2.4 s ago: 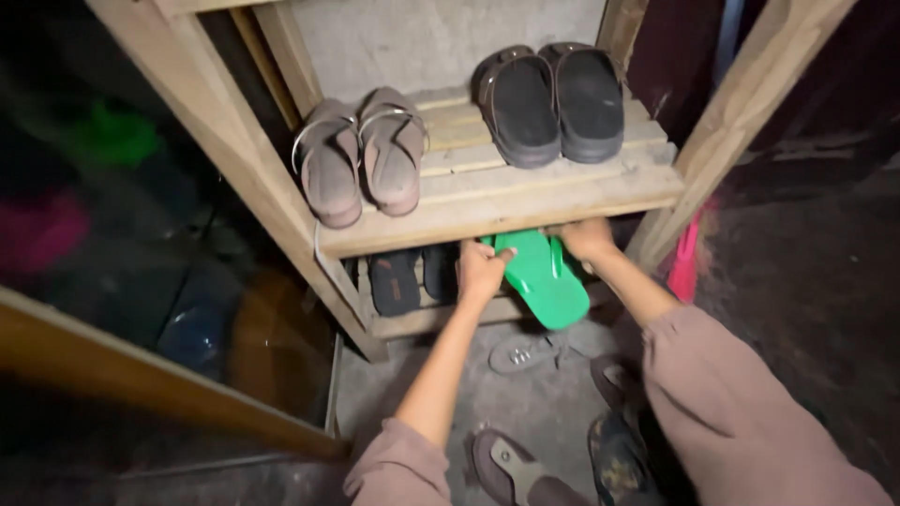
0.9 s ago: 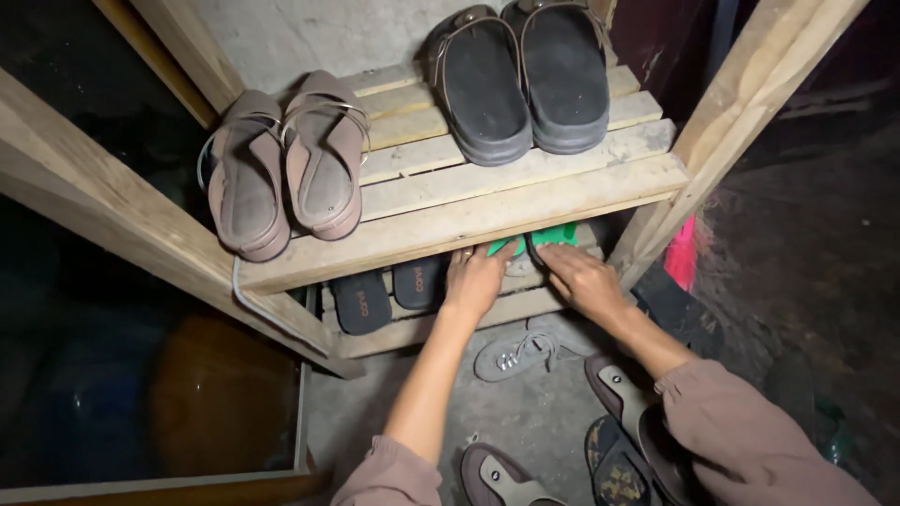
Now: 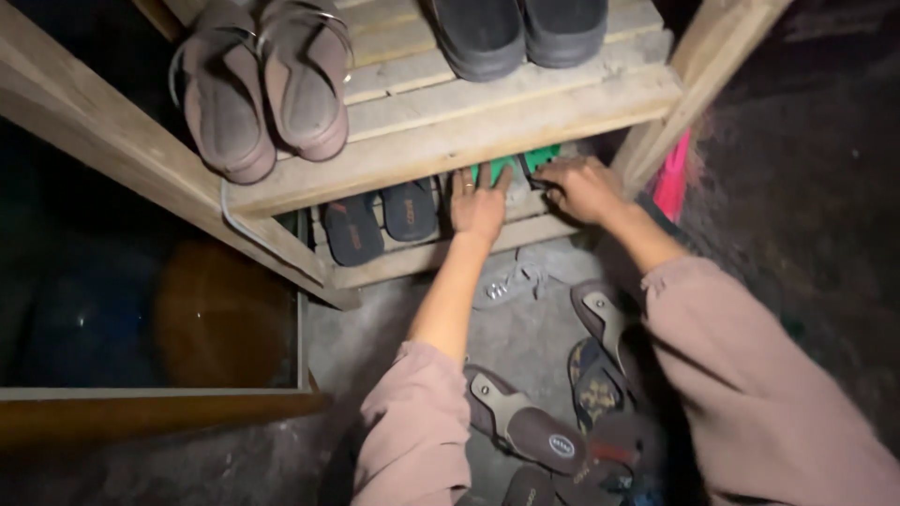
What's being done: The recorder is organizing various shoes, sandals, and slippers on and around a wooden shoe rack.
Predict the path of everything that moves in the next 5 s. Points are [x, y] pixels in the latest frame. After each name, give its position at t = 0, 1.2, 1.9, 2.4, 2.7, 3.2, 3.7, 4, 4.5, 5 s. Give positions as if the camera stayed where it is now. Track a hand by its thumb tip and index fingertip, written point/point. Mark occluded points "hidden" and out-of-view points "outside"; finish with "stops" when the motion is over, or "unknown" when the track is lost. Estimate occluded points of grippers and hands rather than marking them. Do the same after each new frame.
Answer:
brown sandal with beige strap: [523, 422] [512, 421] [509, 393] [507, 385] [515, 391] [511, 293] outside outside outside outside
brown sandal with beige strap: [607, 326] [595, 341] [549, 358] [555, 365] [562, 369] [604, 240] outside outside outside outside
left hand: [497, 192]/[508, 168] [508, 398]/[517, 383] [510, 386]/[519, 361] [507, 379]/[512, 352] [512, 384]/[514, 356] [449, 329]/[429, 296] [446, 89]/[375, 2] [436, 78]/[414, 25] [455, 68]/[411, 5] [480, 88]/[426, 13]
right hand: [551, 196]/[538, 176] [591, 340]/[598, 335] [526, 396]/[533, 365] [523, 387]/[546, 380] [536, 377]/[552, 373] [566, 246]/[552, 228] outside outside outside outside

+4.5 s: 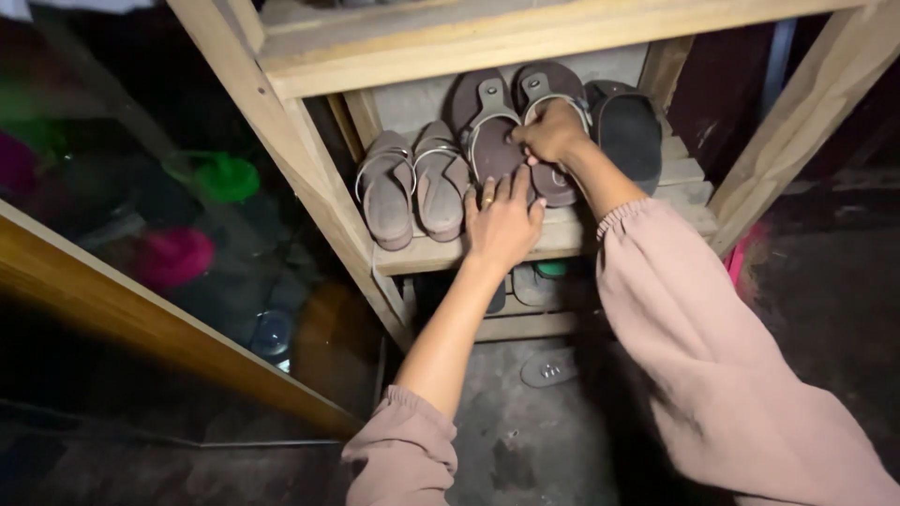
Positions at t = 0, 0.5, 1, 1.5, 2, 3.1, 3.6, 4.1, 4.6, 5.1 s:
brown sandal with beige strap: [489, 138] [498, 166] [504, 179] [494, 170] [489, 172] [483, 172] hidden hidden hidden hidden
brown sandal with beige strap: [553, 129] [565, 137] [580, 143] [547, 136] [542, 140] [541, 160] hidden hidden hidden hidden
dark flip-flop with teal strap: [847, 498] [847, 498] [847, 498] [847, 498] [847, 498] [847, 498] [847, 498] [847, 498] [847, 498] outside
left hand: [542, 201]/[518, 163] [558, 215]/[527, 168] [551, 231]/[521, 193] [530, 206]/[523, 200] [528, 205]/[515, 199] [517, 206]/[501, 196] [540, 252]/[522, 218] [622, 419]/[611, 380] outside outside
right hand: [514, 135]/[526, 137] [542, 152]/[530, 142] [521, 179]/[559, 147] [530, 152]/[536, 108] [540, 182]/[542, 135] [547, 210]/[548, 168] [620, 270]/[602, 238] [761, 445]/[756, 412] outside [880, 500]/outside

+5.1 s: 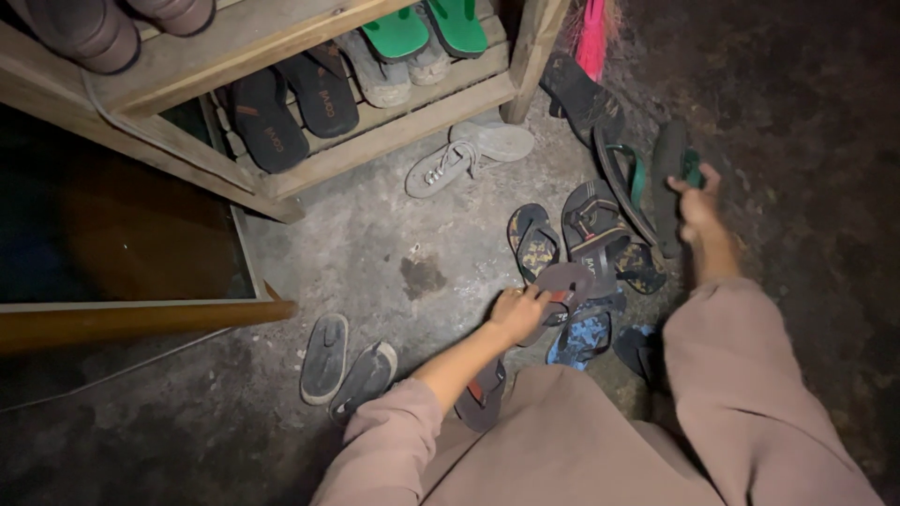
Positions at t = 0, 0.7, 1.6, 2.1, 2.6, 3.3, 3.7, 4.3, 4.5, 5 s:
dark flip-flop with teal strap: [624, 183] [513, 204] [415, 289] [416, 283] [413, 276] [406, 255] [406, 154] [403, 43] [402, 37] [397, 46]
dark flip-flop with teal strap: [674, 183] [554, 188] [443, 258] [446, 250] [441, 246] [448, 231] [459, 126] [452, 45] [457, 46] [443, 44]
left hand: [534, 310]/[544, 293] [499, 274]/[488, 269] [402, 296]/[394, 287] [398, 290]/[392, 278] [399, 278]/[397, 271] [395, 251]/[397, 236] [380, 172]/[358, 150] [395, 43]/[366, 9] [417, 48]/[401, 18] [419, 62]/[407, 32]
right hand: [669, 180]/[704, 165] [532, 214]/[543, 190] [428, 286]/[415, 259] [427, 281]/[437, 260] [430, 262]/[431, 253] [428, 239]/[435, 228] [436, 133]/[442, 114] outside outside [449, 66]/[441, 25]

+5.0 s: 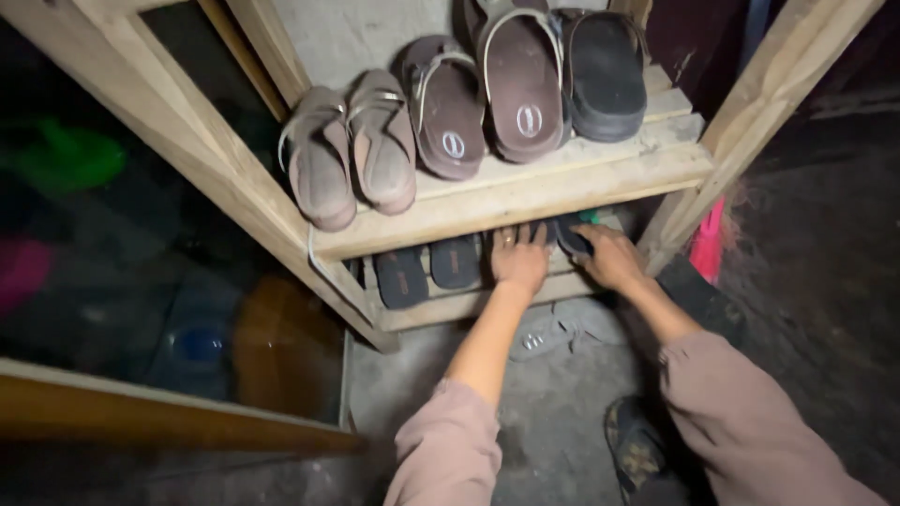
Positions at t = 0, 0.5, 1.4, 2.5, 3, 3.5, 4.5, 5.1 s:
black sandal with striped straps: outside outside outside outside outside outside [694, 464] [595, 452]
black sandal with striped straps: [691, 326] [691, 326] [691, 326] [691, 326] [691, 326] [691, 326] [691, 326] [662, 318]
brown flip-flop with orange strap: outside outside outside [490, 451] [481, 447] stops
left hand: [549, 249]/[542, 224] [541, 317]/[534, 275] outside outside/[499, 491] outside/[503, 458] outside/[522, 450] [694, 477]/[680, 453] [615, 473]/[598, 446]
right hand: [576, 257]/[574, 224] [592, 299]/[584, 265] outside [517, 472]/[519, 485] outside [712, 477]/[704, 472] [751, 351]/[745, 354] [672, 359]/[679, 338]

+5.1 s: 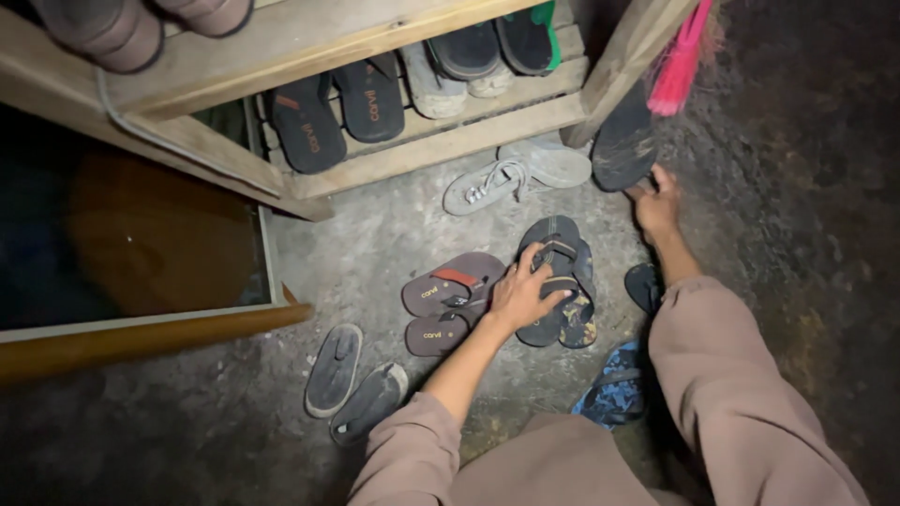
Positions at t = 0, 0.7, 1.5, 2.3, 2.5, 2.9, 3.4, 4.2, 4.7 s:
black sandal with striped straps: [546, 278] [530, 283] [470, 292] [465, 293] [465, 295] [466, 293] [478, 293] [276, 104] [288, 125]
black sandal with striped straps: [624, 136] [612, 175] [525, 280] [518, 277] [518, 282] [518, 284] [523, 281] [350, 83] [365, 116]
left hand: [565, 297]/[549, 276] [535, 289]/[535, 263] [474, 297]/[476, 267] [461, 293]/[469, 266] [464, 290]/[467, 264] [475, 291]/[471, 265] [479, 298]/[479, 267] [346, 148]/[285, 87] [362, 128]/[316, 93]
right hand: [627, 185]/[638, 163] [630, 175]/[636, 161] [520, 328]/[523, 311] [480, 305]/[503, 277] [480, 301]/[509, 290] [476, 298]/[497, 309] [495, 287]/[507, 290] [316, 75]/[356, 91] [325, 54]/[332, 19]

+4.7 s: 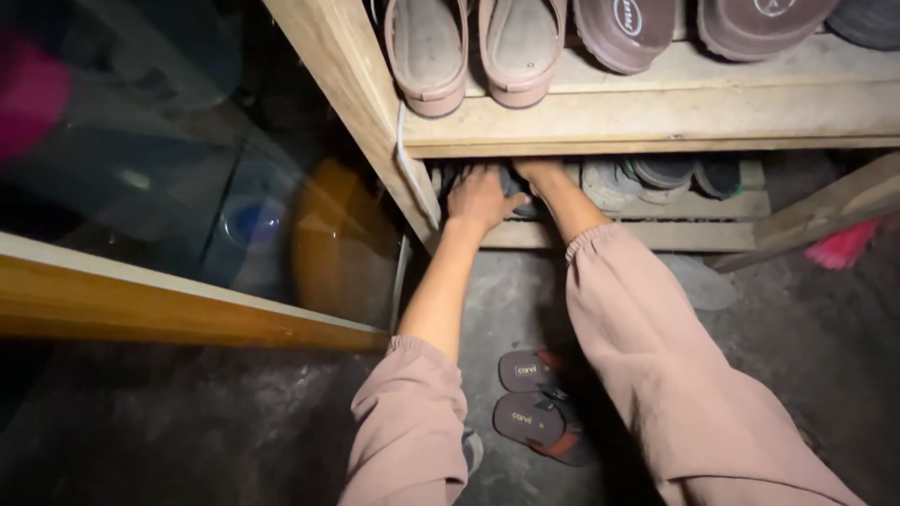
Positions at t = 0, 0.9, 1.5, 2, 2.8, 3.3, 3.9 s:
brown flip-flop with orange strap: [534, 372] [534, 372] [548, 390] [538, 381] [531, 365] [535, 373] [538, 281]
brown flip-flop with orange strap: [544, 427] [544, 427] [540, 439] [585, 394] [592, 378] [586, 377] [607, 276]
left hand: [524, 202]/[492, 163] [502, 219]/[501, 182] [536, 430]/[553, 392] [569, 395]/[550, 359] [562, 395]/[546, 352] [560, 409]/[541, 360] [584, 361]/[568, 303]
right hand: [508, 133]/[521, 108] [566, 320]/[554, 313] [542, 440]/[569, 411] [581, 377]/[581, 351] [563, 398]/[574, 369] [558, 378]/[568, 363] [576, 280]/[587, 284]

